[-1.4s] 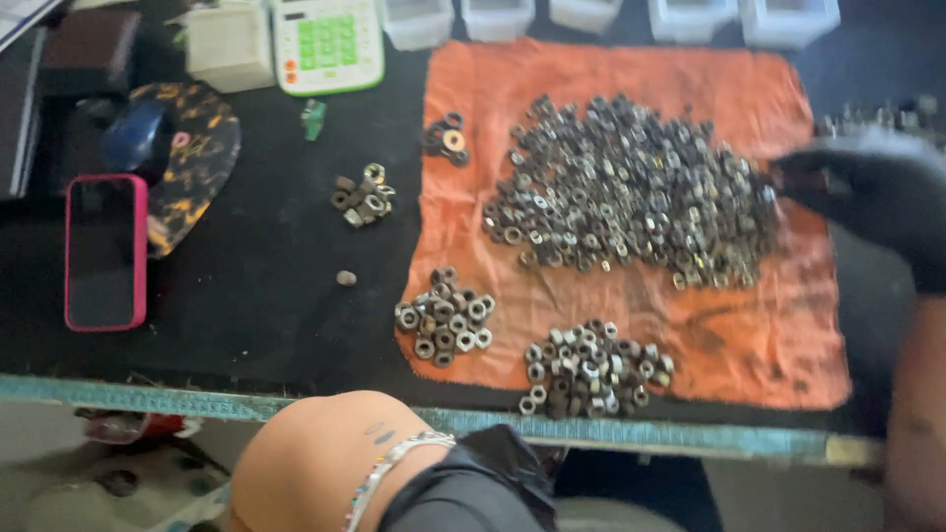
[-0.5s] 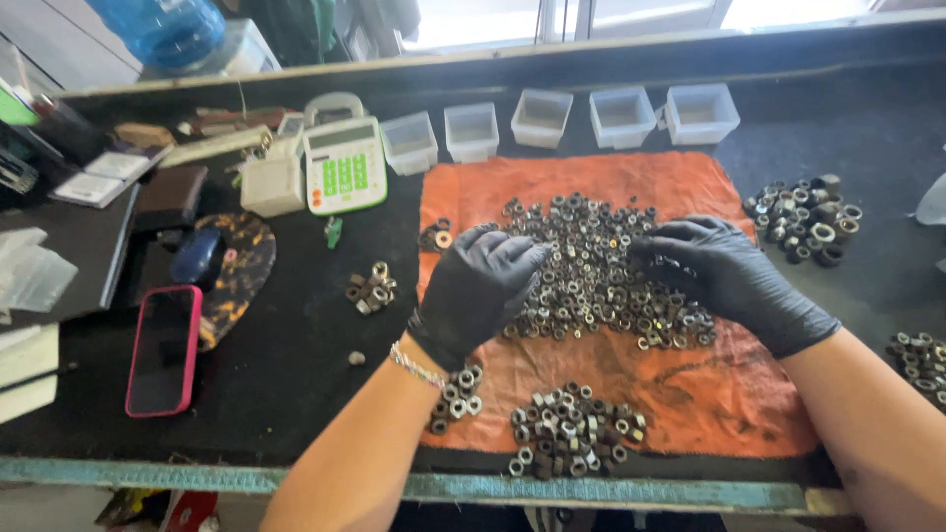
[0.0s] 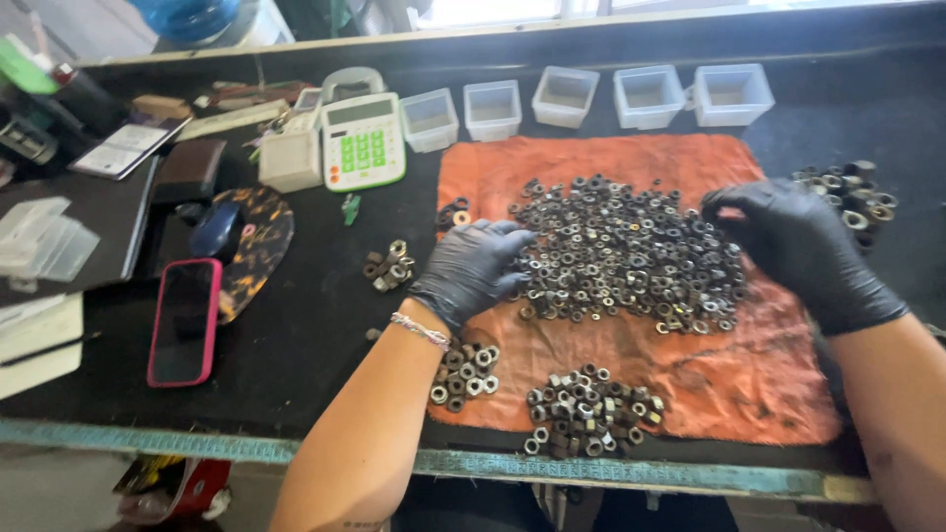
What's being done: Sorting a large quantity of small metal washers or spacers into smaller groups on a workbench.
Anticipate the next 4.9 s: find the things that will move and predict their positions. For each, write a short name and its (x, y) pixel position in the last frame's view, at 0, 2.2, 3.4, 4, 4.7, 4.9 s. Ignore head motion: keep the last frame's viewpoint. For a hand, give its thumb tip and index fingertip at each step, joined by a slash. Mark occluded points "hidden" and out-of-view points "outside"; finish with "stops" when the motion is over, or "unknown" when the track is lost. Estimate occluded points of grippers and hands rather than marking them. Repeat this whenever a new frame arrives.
left hand: (524, 279)/(534, 241) (492, 225)/(505, 204) (457, 219)/(467, 222) (526, 238)/(542, 227) (586, 282)/(593, 271) (485, 200)/(482, 207)

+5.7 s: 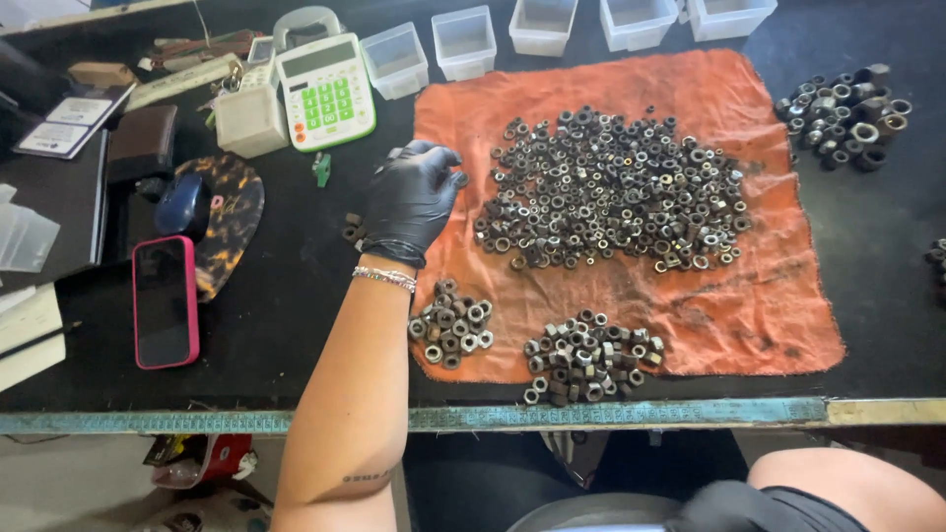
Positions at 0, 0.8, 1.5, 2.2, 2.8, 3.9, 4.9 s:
left hand: (454, 179)/(457, 167) (448, 167)/(442, 171) (428, 174)/(439, 171) (458, 185)/(451, 165) (523, 219)/(525, 166) (526, 252)/(529, 214) (523, 248)/(520, 227)

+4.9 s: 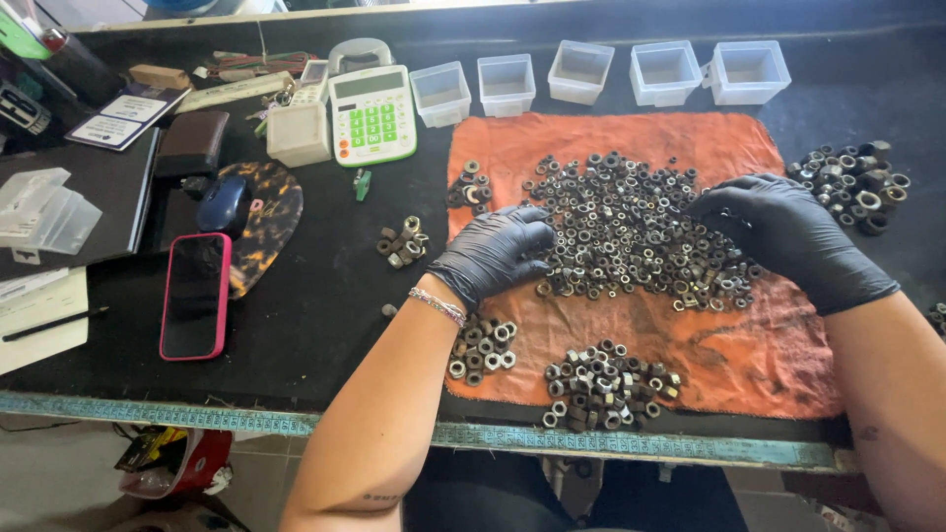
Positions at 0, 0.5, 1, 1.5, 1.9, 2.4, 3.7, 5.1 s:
phone in pink case: (195, 296) (195, 296) (195, 296) (195, 296) (195, 296) (195, 296) (195, 296) (202, 276)
left hand: (547, 269)/(547, 249) (545, 263)/(545, 254) (537, 254)/(545, 250) (531, 268)/(534, 262) (532, 271)/(536, 259) (534, 261)/(542, 257) (547, 253)/(562, 250) (191, 301)/(169, 260)
right hand: (708, 216)/(696, 213) (706, 224)/(697, 207) (709, 250)/(694, 226) (622, 342)/(600, 335) (630, 356)/(607, 351) (639, 341)/(618, 337) (587, 289)/(574, 274) (586, 291)/(572, 273)

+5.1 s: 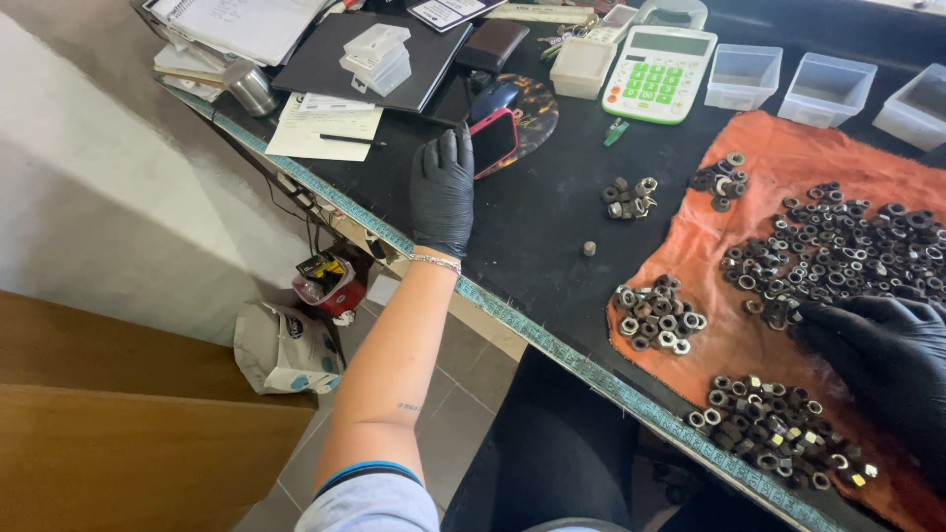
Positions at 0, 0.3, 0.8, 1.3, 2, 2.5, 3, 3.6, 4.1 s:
left hand: (452, 165)/(461, 125) (451, 160)/(461, 124) (469, 192)/(455, 131) (480, 185)/(444, 129) (813, 261)/(844, 217) (797, 301)/(804, 290) (756, 297)/(809, 265) (803, 328)/(840, 273) (787, 270)/(811, 269)
right hand: (810, 334)/(801, 310) (808, 336)/(800, 314) (809, 338)/(810, 314) (793, 329)/(805, 315) (867, 408)/(837, 388) (936, 344)/(938, 330) (881, 361)/(873, 329) (928, 326)/(923, 293) (916, 334)/(908, 297)

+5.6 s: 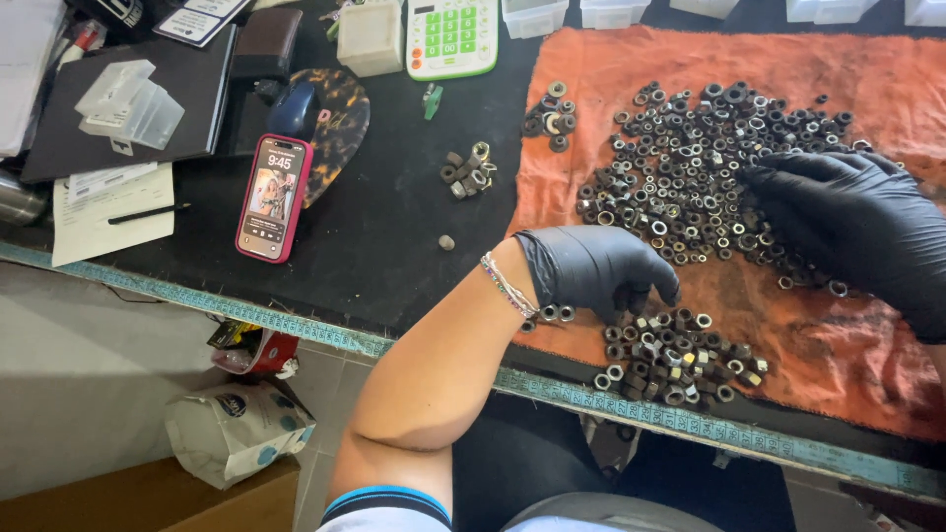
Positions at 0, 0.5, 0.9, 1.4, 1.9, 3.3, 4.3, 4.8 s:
left hand: (610, 303)/(667, 311) (616, 301)/(655, 295) (626, 233)/(667, 183) (637, 240)/(669, 209) (640, 234)/(673, 211) (638, 233)/(648, 222) (639, 231)/(643, 222) (645, 228)/(643, 224)
right hand: (761, 211)/(742, 177) (799, 197)/(796, 170) (744, 229)/(738, 196) (711, 221)/(698, 190) (764, 249)/(746, 237) (711, 295)/(699, 296) (773, 259)/(746, 249) (806, 234)/(795, 219)

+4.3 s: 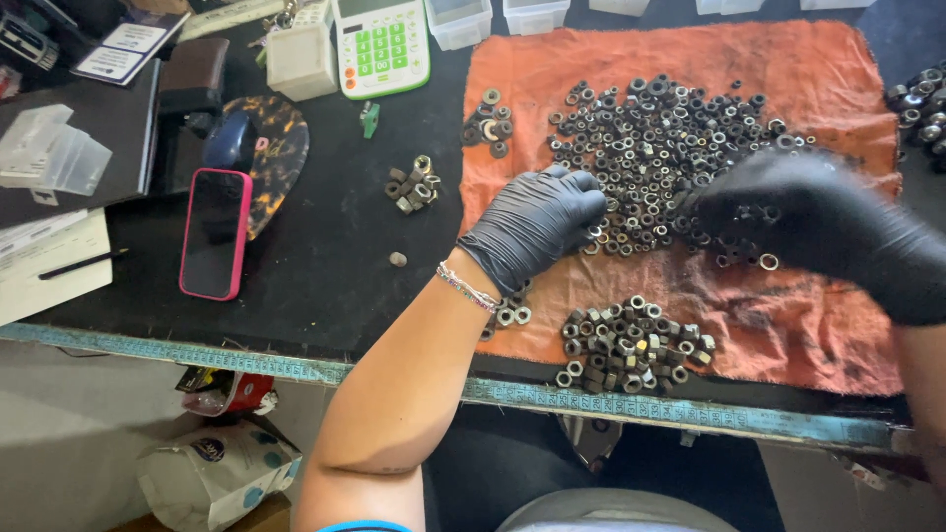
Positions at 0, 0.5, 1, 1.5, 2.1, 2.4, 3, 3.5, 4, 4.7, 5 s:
metal hex nut: hidden hidden hidden (670, 285) (635, 288) hidden hidden hidden hidden hidden hidden
left hand: (585, 229)/(588, 219) (591, 225)/(587, 222) (591, 223)/(589, 224) (591, 225)/(588, 222) (584, 225)/(591, 214) (636, 261)/(659, 251) (594, 256)/(630, 217) (586, 240)/(597, 231) (584, 241)/(601, 195) (592, 226)/(596, 216) (590, 230)/(594, 216)
right hand: (710, 243)/(685, 236) (739, 215)/(727, 202) (692, 253)/(682, 243) (676, 302)/(656, 276) (661, 317)/(632, 296) (668, 276)/(669, 244) (682, 317)/(643, 286) (759, 230)/(735, 194) (778, 223)/(748, 206) (747, 218)/(729, 206) (762, 220)/(732, 210)

